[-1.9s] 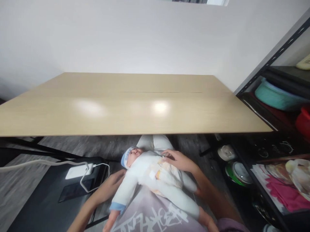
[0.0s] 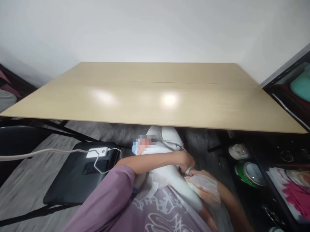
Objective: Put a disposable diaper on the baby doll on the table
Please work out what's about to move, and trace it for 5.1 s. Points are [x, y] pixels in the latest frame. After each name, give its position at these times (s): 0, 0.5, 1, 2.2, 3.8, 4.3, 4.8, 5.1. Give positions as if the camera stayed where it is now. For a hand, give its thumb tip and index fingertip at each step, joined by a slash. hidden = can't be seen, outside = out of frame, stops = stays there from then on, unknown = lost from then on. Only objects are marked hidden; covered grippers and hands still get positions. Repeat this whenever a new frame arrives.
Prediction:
baby doll in white outfit: [160, 169] [157, 167] [158, 167] [159, 171] [185, 180] [172, 140] [169, 129] [170, 118]
white disposable diaper: [204, 188] hidden hidden [174, 146] hidden hidden hidden hidden
left hand: [182, 170]/[188, 168] [188, 160]/[190, 154] [182, 172]/[186, 170] [180, 181]/[188, 179] [147, 148]/[142, 132] [150, 124]/[148, 114] [149, 119]/[148, 111] [147, 110]/[144, 106]

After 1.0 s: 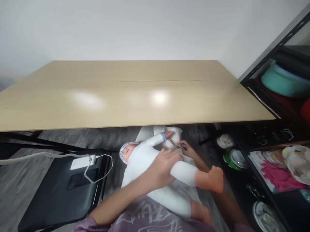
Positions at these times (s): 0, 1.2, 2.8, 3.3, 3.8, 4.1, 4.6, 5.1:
baby doll in white outfit: [150, 169] [153, 172] [178, 177] [163, 140] [160, 129] [160, 117] [161, 95] [159, 79]
left hand: [175, 169]/[179, 167] [174, 178]/[182, 175] [138, 151]/[131, 134] [139, 125]/[137, 115] [138, 119]/[136, 111] [136, 110]/[132, 107] [141, 90]/[134, 89] [139, 78]/[135, 73]

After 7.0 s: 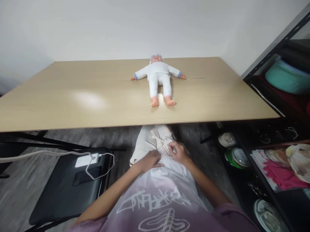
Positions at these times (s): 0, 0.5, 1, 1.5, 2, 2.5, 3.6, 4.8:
right hand: [170, 148]/[168, 147] [165, 140]/[164, 141] [167, 140]/[165, 142] [167, 139]/[166, 141] [166, 137]/[165, 139] [166, 137]/[165, 139] [166, 137]/[165, 138] [162, 136]/[161, 138]

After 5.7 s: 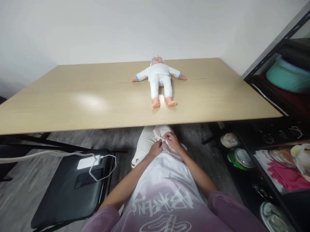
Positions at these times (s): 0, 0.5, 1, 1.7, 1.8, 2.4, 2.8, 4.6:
baby doll in white outfit: [159, 75] [159, 75] [159, 75] [159, 75] [159, 75] [159, 75] [159, 75] [153, 67]
white disposable diaper: [164, 137] [165, 137] [171, 145] [166, 129] [166, 130] [167, 130] [163, 123] hidden
left hand: [165, 143]/[164, 145] [166, 143]/[164, 145] [173, 141]/[169, 146] [160, 133]/[160, 135] [160, 133]/[160, 136] [165, 137]/[164, 139] [150, 128]/[155, 124] [162, 66]/[166, 56]
right hand: [164, 136]/[164, 138] [166, 135]/[165, 136] [171, 140]/[174, 142] [171, 133]/[172, 135] [170, 134]/[171, 135] [168, 126]/[168, 116] [158, 123]/[156, 112] unknown

